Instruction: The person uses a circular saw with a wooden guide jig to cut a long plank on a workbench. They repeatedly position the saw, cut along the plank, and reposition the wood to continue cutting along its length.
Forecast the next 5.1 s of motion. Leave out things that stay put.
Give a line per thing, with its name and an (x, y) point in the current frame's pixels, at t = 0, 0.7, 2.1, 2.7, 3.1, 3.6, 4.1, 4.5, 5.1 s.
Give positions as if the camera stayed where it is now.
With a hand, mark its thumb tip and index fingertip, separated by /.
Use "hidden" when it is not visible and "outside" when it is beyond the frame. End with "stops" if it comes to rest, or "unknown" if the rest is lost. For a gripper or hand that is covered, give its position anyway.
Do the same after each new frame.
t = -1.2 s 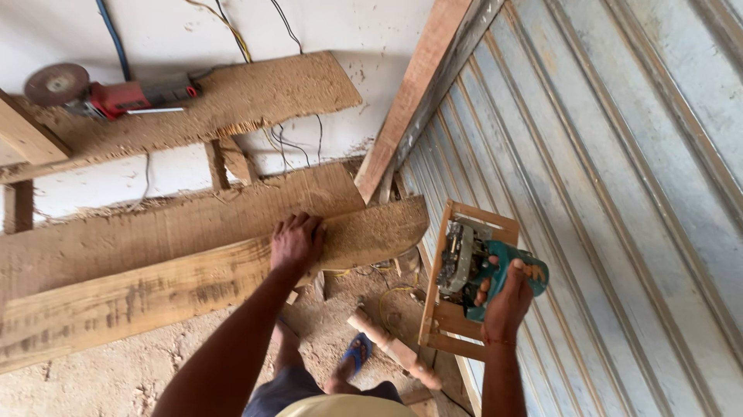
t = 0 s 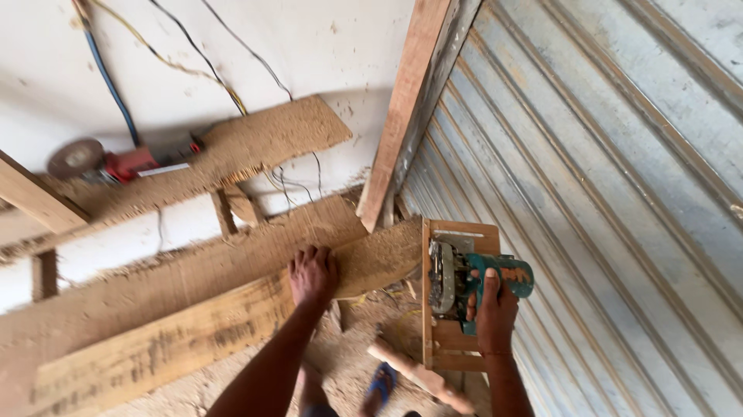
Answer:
teal circular saw with wooden guide jig: (467, 290) (469, 289) (479, 293) (464, 292) (456, 291) (457, 284) (457, 283) (456, 284) (456, 276)
long wooden plank with curved end: (232, 319) (230, 317) (248, 315) (257, 315) (251, 318) stops
right hand: (493, 271)/(472, 277) (485, 268)/(468, 272) (517, 274)/(485, 277) (508, 274)/(482, 289) (509, 271)/(484, 287) (509, 268)/(483, 284) (509, 269)/(484, 284) (507, 267)/(483, 284) (506, 256)/(483, 273)

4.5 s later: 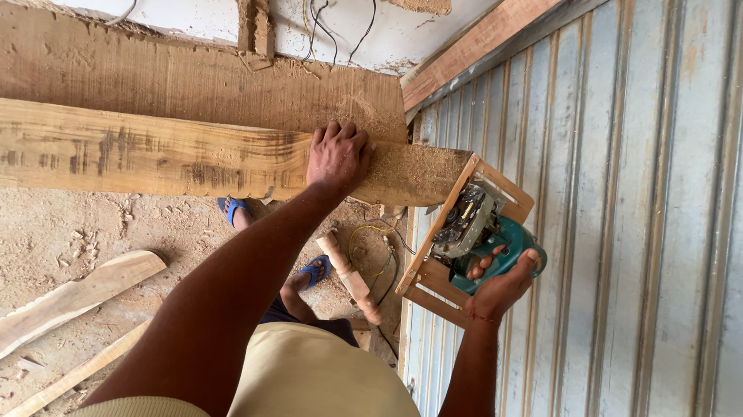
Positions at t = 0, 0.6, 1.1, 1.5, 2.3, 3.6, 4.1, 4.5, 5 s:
teal circular saw with wooden guide jig: (472, 240) (476, 231) (480, 222) (481, 218) (489, 202) (489, 260) (477, 242) (467, 233) (467, 231)
long wooden plank with curved end: (236, 161) (234, 161) (237, 164) (236, 165) (240, 165) (225, 164) stops
left hand: (373, 144)/(360, 146) (372, 148)/(363, 145) (370, 150)/(362, 147) (370, 150)/(361, 147) (369, 149)/(360, 146) (365, 170)/(351, 137) (387, 125)/(371, 130) (389, 128)/(379, 138) (402, 136)/(386, 140)
right hand: (537, 253)/(498, 252) (542, 241)/(504, 242) (544, 233)/(506, 236) (548, 227)/(510, 230) (558, 202)/(521, 209) (556, 268)/(519, 253) (536, 249)/(497, 236) (525, 240)/(489, 240) (526, 238)/(492, 242)

